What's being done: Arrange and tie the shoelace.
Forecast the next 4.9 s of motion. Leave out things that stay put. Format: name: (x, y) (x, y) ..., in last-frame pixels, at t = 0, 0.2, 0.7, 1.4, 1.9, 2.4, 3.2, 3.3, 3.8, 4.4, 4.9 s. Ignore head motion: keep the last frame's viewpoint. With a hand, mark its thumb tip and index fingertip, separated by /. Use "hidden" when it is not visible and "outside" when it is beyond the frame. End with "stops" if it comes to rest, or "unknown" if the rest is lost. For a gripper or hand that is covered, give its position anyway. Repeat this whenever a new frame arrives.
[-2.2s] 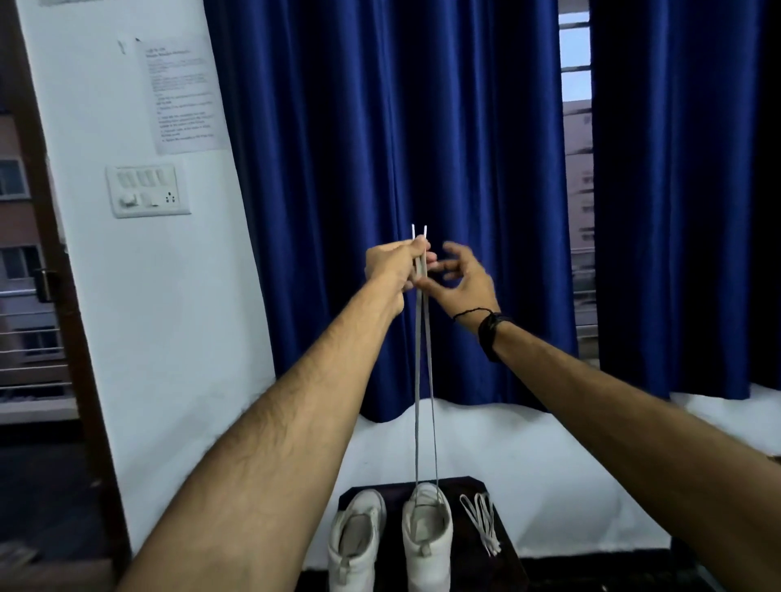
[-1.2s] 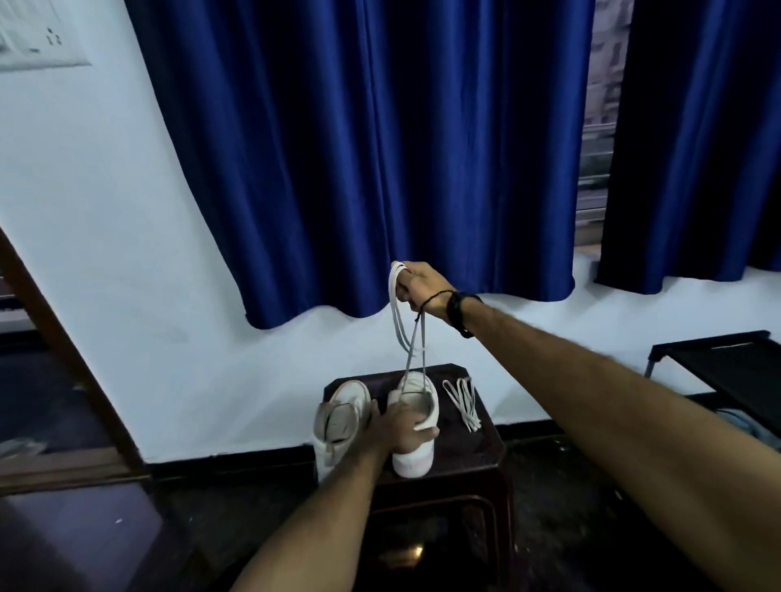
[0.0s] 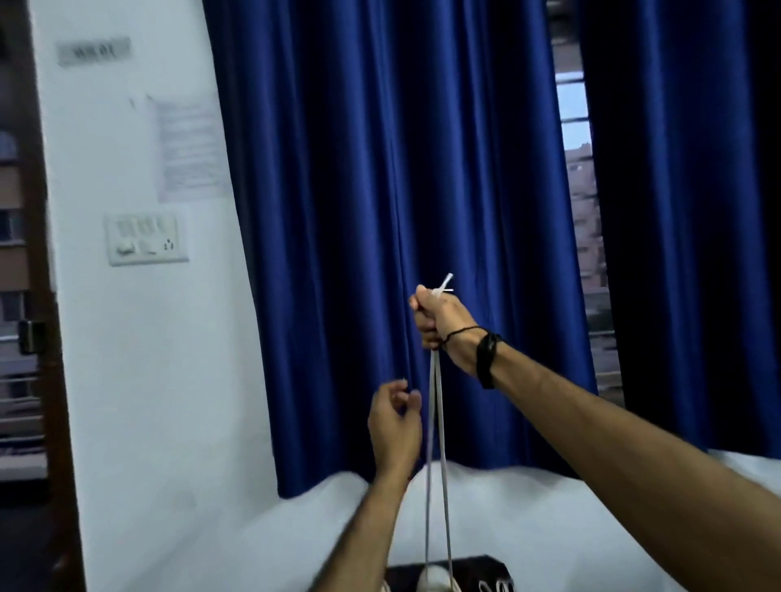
white shoelace: (436, 421) (437, 407) (435, 414) (438, 424) outside outside outside outside outside outside outside
white sneaker: (437, 580) (437, 580) (437, 580) (437, 580) (437, 580) (437, 580) (437, 580) (437, 580) (437, 580) (437, 580) outside
left hand: (414, 396)/(412, 387) (422, 325)/(446, 330) (433, 339)/(445, 337) (434, 349)/(444, 351) (341, 432)/(328, 453) (416, 579)/(400, 571) (441, 550)/(441, 563) (445, 535)/(480, 576) (387, 566)/(380, 588) (449, 584)/outside (419, 589)/outside
right hand: (418, 285)/(416, 308) (419, 260)/(411, 287) (423, 250)/(395, 280) (426, 246)/(392, 279) (443, 400)/(436, 433) outside (448, 529)/(447, 533) (456, 520)/(450, 516) outside (446, 589)/outside (420, 562)/(414, 567)

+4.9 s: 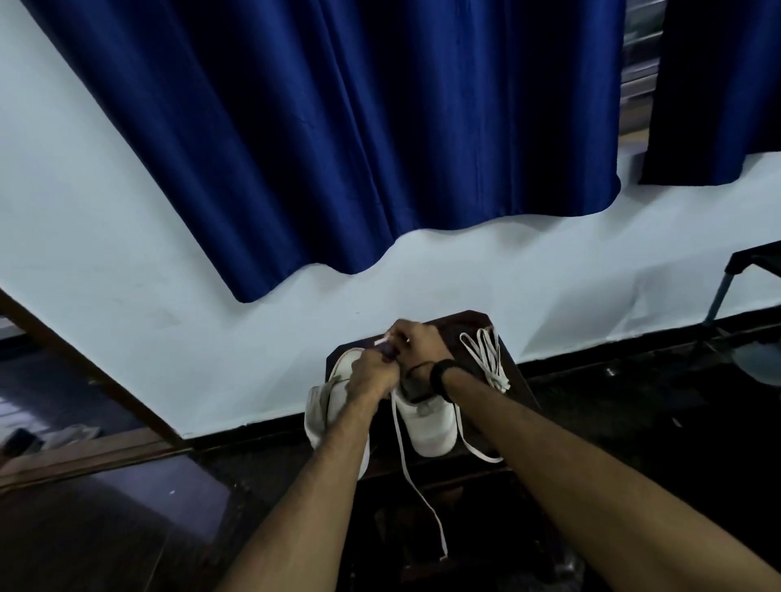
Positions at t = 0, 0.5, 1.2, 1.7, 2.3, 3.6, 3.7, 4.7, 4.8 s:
white shoelace: (399, 433) (406, 446) (414, 465) (416, 469) (412, 438) (409, 431) (412, 438) stops
left hand: (395, 359)/(395, 368) (389, 365)/(405, 364) (373, 363)/(385, 367) (367, 350)/(400, 374) (392, 354)/(389, 352) (304, 363)/(305, 348) (352, 360)/(355, 332) (306, 361)/(285, 358) (328, 354)/(319, 346)
right hand: (391, 340)/(385, 345) (407, 361)/(413, 354) (414, 346)/(413, 351) (417, 353)/(416, 357) (417, 353)/(420, 356) (409, 359)/(413, 352) (405, 361)/(410, 355) (439, 367)/(435, 356) (411, 360)/(429, 364)

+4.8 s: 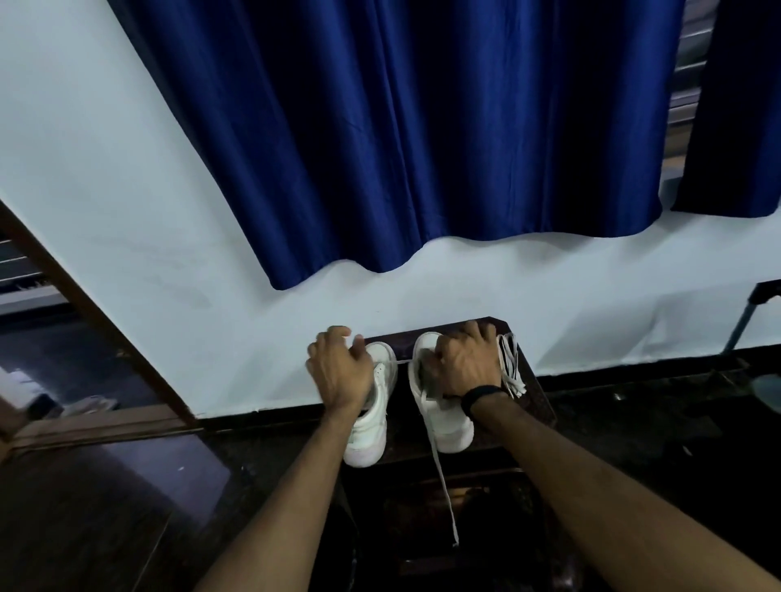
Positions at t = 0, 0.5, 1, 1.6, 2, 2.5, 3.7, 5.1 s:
white shoelace: (431, 430) (437, 455) (408, 331) (406, 344) (396, 416) (357, 410) (369, 397) (471, 353)
left hand: (356, 343)/(348, 334) (418, 374)/(427, 351) (356, 346)/(369, 339) (363, 335)/(377, 352) (433, 345)/(436, 368) (431, 337)/(434, 348) (449, 357)/(444, 355) (436, 364)/(427, 343)
right hand: (435, 356)/(451, 361) (430, 351)/(432, 366) (471, 322)/(480, 349) (469, 348)/(466, 352) (434, 348)/(437, 348) (452, 355)/(454, 355) (451, 358)/(452, 356) (491, 352)/(501, 344)

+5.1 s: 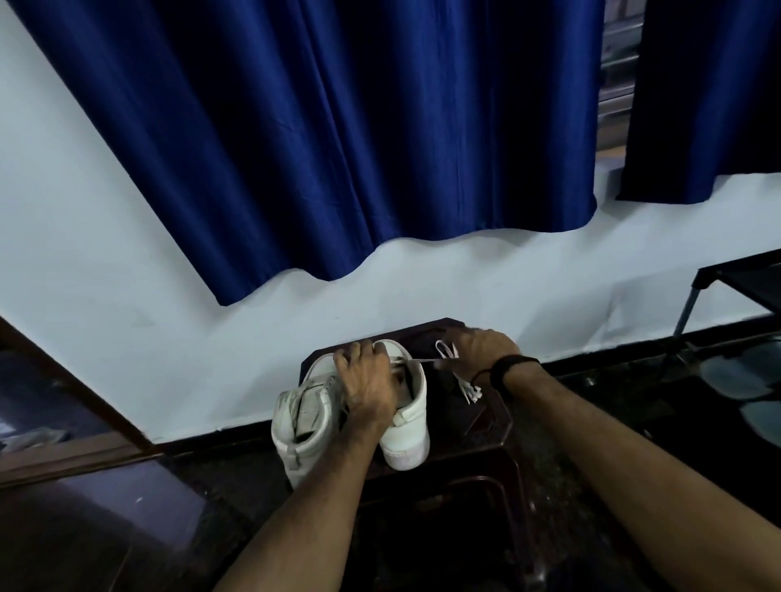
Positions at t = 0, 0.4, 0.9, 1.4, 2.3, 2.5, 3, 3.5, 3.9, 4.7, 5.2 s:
white shoelace: (425, 360) (431, 359) (427, 355) (449, 423) (445, 384) (437, 366) (486, 434) (361, 370) (321, 321) (356, 386) (394, 406)
left hand: (389, 374)/(379, 353) (389, 380)/(369, 351) (395, 375)/(364, 356) (395, 377)/(363, 357) (393, 378)/(361, 361) (393, 378)/(362, 362) (364, 357)/(361, 339) (353, 362)/(350, 373) (328, 299)/(330, 318) (259, 374)/(263, 378) (368, 398)/(366, 424)
right hand: (444, 358)/(455, 348) (469, 304)/(472, 315) (479, 324)/(484, 297) (483, 442)/(484, 445) (437, 364)/(438, 376) (437, 365)/(440, 383) (419, 399)/(433, 418) (374, 413)/(384, 407) (330, 403)/(348, 374) (400, 384)/(400, 413) (404, 406)/(400, 403)

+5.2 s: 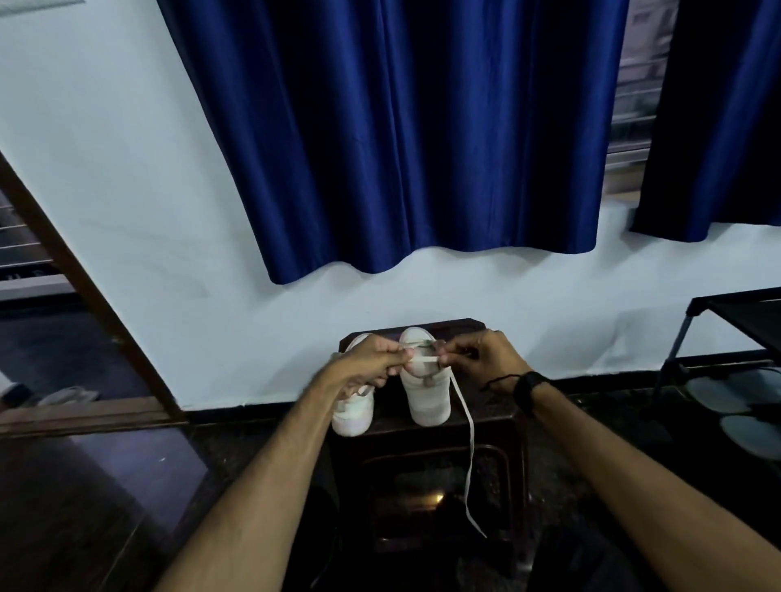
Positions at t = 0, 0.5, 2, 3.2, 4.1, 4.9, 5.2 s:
white shoelace: (433, 360) (455, 379) (458, 398) (461, 405) (456, 349) (472, 386) (465, 401)
left hand: (413, 353)/(410, 372) (403, 340)/(412, 357) (428, 341)/(422, 345) (431, 341)/(425, 345) (426, 355)/(418, 334) (415, 365)/(403, 335) (422, 356)/(414, 330)
right hand: (441, 361)/(438, 358) (439, 345)/(439, 336) (445, 356)/(439, 349) (442, 353)/(435, 352) (488, 326)/(485, 332) (485, 412)/(488, 413) (452, 448)/(457, 458)

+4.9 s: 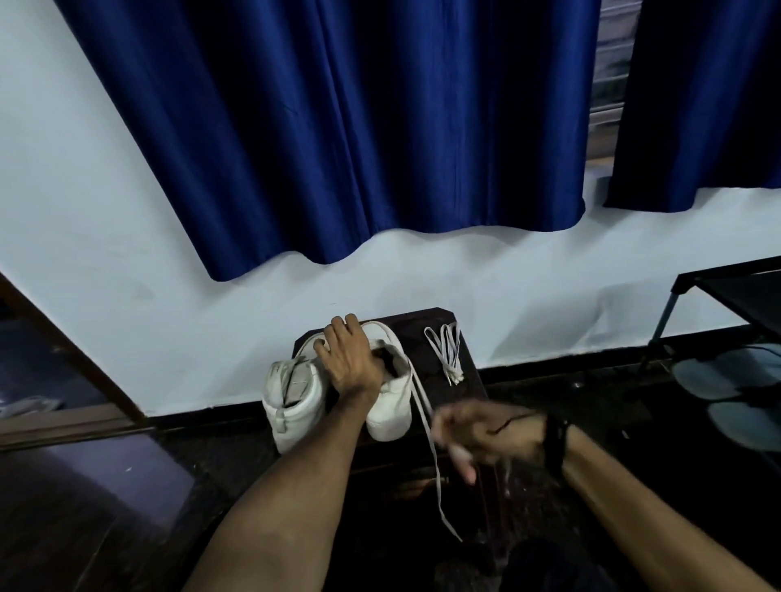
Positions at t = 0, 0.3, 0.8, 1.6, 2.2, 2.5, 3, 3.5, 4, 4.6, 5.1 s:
white shoelace: (422, 403) (420, 416) (425, 418) (424, 435) (423, 432) (429, 358) (410, 364) (415, 410) (420, 404) (419, 423) (421, 437)
left hand: (370, 369)/(354, 336) (376, 359)/(365, 330) (414, 365)/(396, 344) (407, 363)/(392, 342) (396, 361)/(399, 359) (397, 365)/(394, 360) (389, 361)/(391, 383) (379, 347)/(366, 358) (384, 315)/(369, 341) (365, 360)/(358, 366) (357, 359)/(357, 357)
right hand: (436, 434)/(440, 436) (405, 473)/(410, 485) (385, 492)/(404, 491) (422, 390)/(420, 391) (419, 356)/(416, 365) (433, 352)/(432, 370) (451, 321)/(435, 328) (369, 370)/(360, 346) (372, 332)/(369, 342) (380, 344)/(373, 342) (375, 350)/(370, 347)

